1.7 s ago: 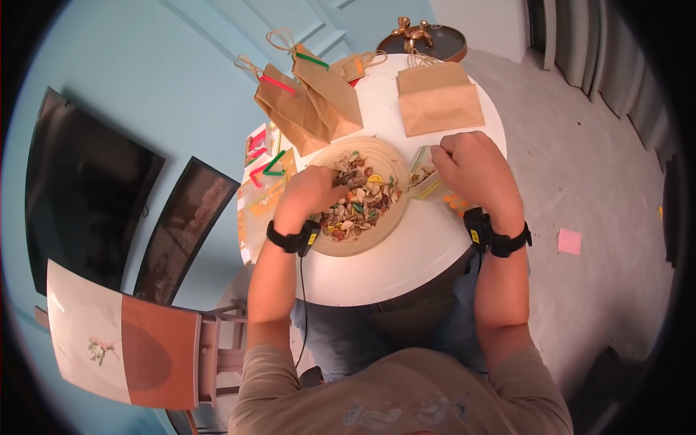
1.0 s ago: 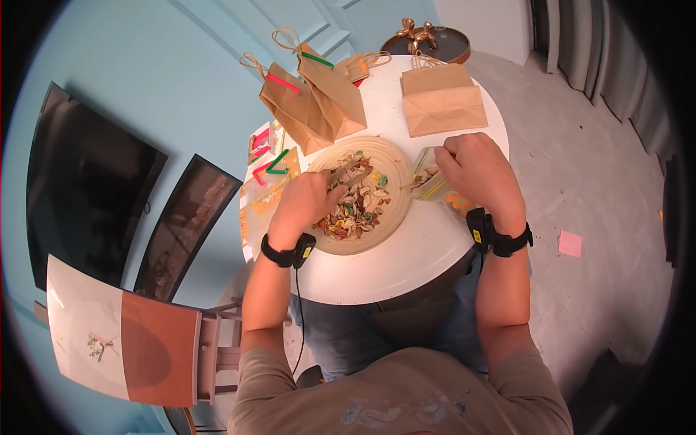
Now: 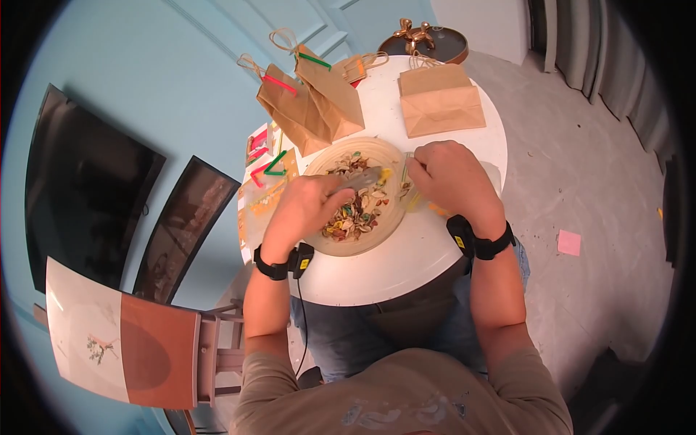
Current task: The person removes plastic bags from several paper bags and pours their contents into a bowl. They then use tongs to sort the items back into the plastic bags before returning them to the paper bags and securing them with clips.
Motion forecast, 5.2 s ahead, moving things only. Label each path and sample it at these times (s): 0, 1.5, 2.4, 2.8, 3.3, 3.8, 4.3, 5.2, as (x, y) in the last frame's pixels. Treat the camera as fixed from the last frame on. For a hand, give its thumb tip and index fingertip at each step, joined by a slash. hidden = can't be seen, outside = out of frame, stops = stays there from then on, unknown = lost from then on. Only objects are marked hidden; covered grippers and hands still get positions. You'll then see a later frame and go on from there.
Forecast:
metal tongs: (357, 181) (328, 218) (348, 176) (312, 186) (321, 199) (321, 201) (321, 194) (315, 196)
left hand: (351, 196)/(339, 195) (330, 226)/(318, 230) (352, 194)/(331, 196) (310, 190)/(298, 206) (325, 207)/(312, 211) (327, 210)/(318, 213) (318, 201)/(308, 207) (314, 205)/(301, 217)

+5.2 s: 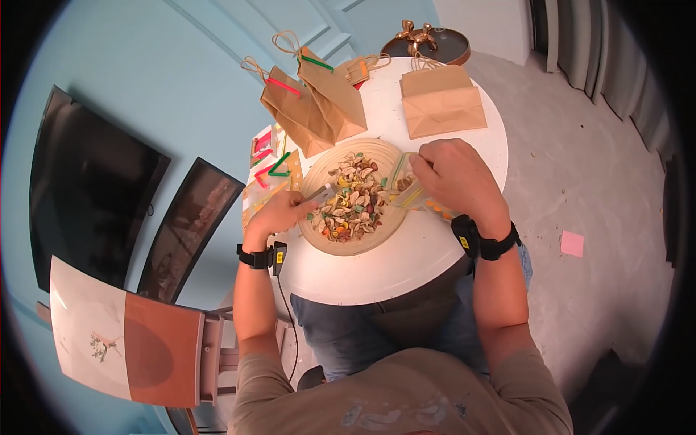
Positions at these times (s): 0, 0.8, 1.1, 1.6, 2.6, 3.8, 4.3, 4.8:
metal tongs: (318, 197) (336, 198) (327, 194) (343, 172) (337, 193) (354, 171) (358, 176) (338, 182)
left hand: (316, 205)/(304, 217) (334, 207)/(325, 214) (322, 203)/(315, 211) (341, 183)/(329, 190) (337, 202)/(328, 202) (352, 176)/(341, 184) (355, 187)/(343, 186) (337, 191)/(325, 195)

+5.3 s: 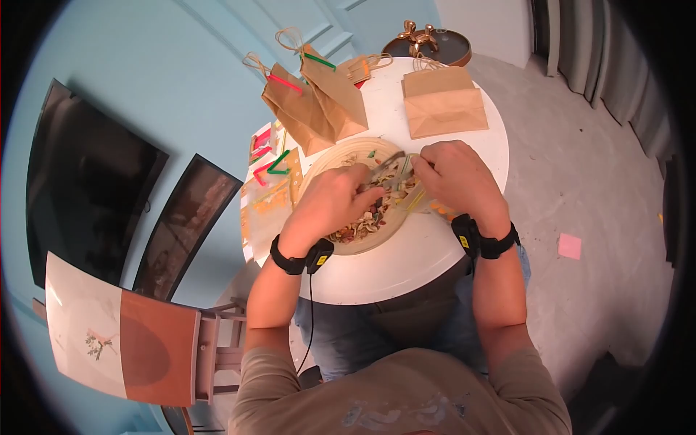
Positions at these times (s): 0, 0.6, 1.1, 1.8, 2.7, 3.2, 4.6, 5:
metal tongs: (381, 173) (331, 192) (326, 203) stops
zip bag with orange print, filled with snacks: (416, 192) (428, 156) (413, 178) (358, 242) (349, 241) (350, 248) (362, 244) (362, 245)
left hand: (378, 191)/(360, 187) (331, 202)/(313, 190) (417, 218)/(404, 193) (323, 252)/(314, 243) (326, 225)/(310, 197) (343, 227)/(326, 197) (355, 226)/(337, 192) (355, 227)/(337, 192)
right hand: (420, 160)/(430, 174) (453, 135)/(466, 151) (431, 153)/(446, 166) (397, 210)/(393, 193) (379, 211)/(379, 195) (359, 221)/(363, 212) (369, 215)/(373, 210) (368, 214)/(372, 209)

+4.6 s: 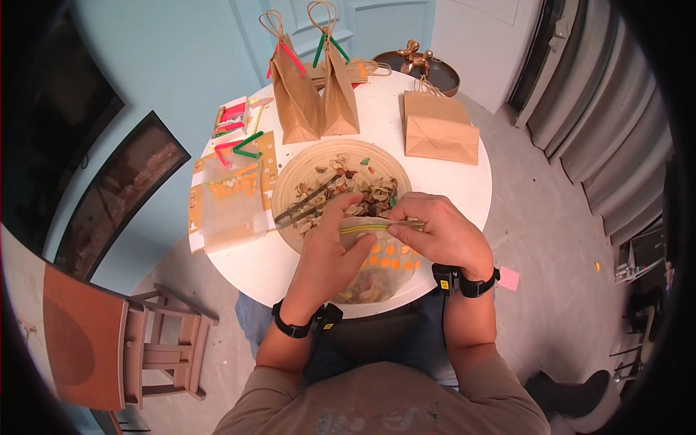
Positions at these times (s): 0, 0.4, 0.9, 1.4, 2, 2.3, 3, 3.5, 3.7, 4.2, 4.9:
zip bag with orange print, filled with snacks: (378, 259) (380, 260) (386, 261) (459, 262) (509, 252) (510, 242) hidden hidden hidden hidden hidden
brown paper bag: (439, 127) (439, 127) (439, 127) (439, 127) (439, 131) (470, 126) (441, 202) (390, 293) (391, 293) (398, 287) (406, 300)
left hand: (370, 238)/(357, 196) (373, 239)/(359, 197) (369, 238)/(356, 195) (396, 118)/(387, 91) (415, 130)/(417, 121) (422, 89)/(428, 86) (381, 294)/(407, 253) (357, 259)/(334, 203) (350, 256)/(334, 215) (301, 262)/(335, 255) (344, 307)/(344, 298)
right hand: (394, 229)/(395, 224) (393, 228)/(395, 223) (402, 230)/(401, 220) (474, 255)/(464, 249) (513, 218)/(502, 215) (516, 201)/(503, 201) (484, 207)/(470, 205) (420, 314)/(426, 302) (424, 312)/(424, 302) (437, 333)/(426, 301) (460, 281)/(460, 278)

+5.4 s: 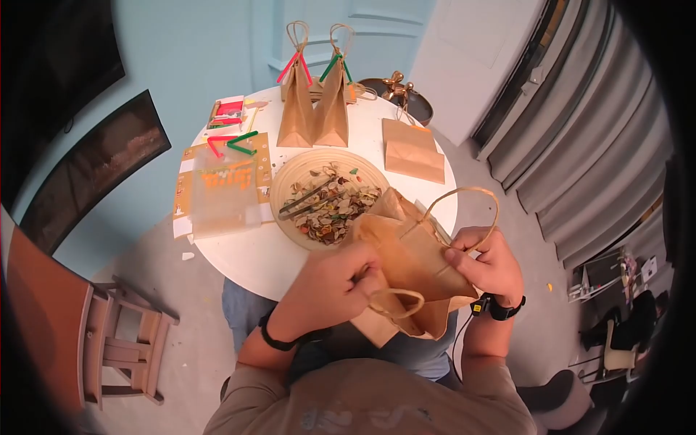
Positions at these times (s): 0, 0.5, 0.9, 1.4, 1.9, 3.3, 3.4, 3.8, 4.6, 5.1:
zip bag with orange print, filled with snacks: (435, 226) (506, 238) (512, 233) (468, 219) (436, 240) (374, 277) (375, 277) hidden hidden hidden
brown paper bag: (405, 266) (403, 252) (397, 255) (383, 242) (407, 280) (385, 277) (386, 281) (382, 285) (451, 131) (371, 99)
left hand: (371, 275)/(371, 269) (391, 248)/(387, 240) (390, 248)/(384, 246) (374, 258)/(377, 252) (371, 274)/(373, 273) (346, 278)/(348, 278) (346, 286)/(348, 284) (368, 294)/(363, 269) (328, 265)/(306, 208) (305, 235)/(269, 174)
right hand: (448, 254)/(450, 257) (535, 254)/(541, 246) (584, 214)/(590, 211) (520, 199)/(517, 191) (483, 237)/(475, 231) (453, 273)/(456, 283) (452, 283)/(457, 289) (461, 321)/(439, 283) (507, 107)/(499, 129) (381, 83)/(387, 98)

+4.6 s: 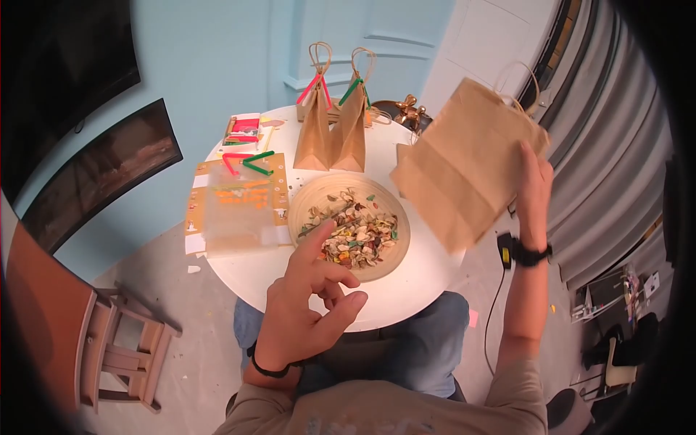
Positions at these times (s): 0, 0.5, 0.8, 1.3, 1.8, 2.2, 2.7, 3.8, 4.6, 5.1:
brown paper bag: (470, 163) (388, 124) stops
green bag clip: (257, 163) (257, 163) (257, 163) (257, 163) (250, 157) (433, 80) (418, 100) (386, 94) stops
empty zip bag with orange print: (239, 213) (239, 213) (239, 213) (239, 213) (239, 213) (239, 213) (239, 213) (239, 213) (240, 209) (248, 190)
left hand: (359, 297)/(339, 242) (335, 266)/(300, 204) (333, 266)/(299, 205) (325, 275)/(296, 211) (308, 267)/(275, 208) (314, 278)/(284, 212) (334, 267)/(302, 209) (338, 269)/(306, 208) (275, 244)/(259, 239) (279, 226)/(275, 224)
right hand: (524, 142)/(515, 162) (399, 109)/(404, 125) (391, 115)/(399, 126) (303, 155)/(307, 154) (260, 167)/(267, 164) (428, 99)/(419, 102) (418, 109)/(412, 113) (407, 121)/(410, 113) (424, 197)/(421, 192) (415, 215)/(409, 209)

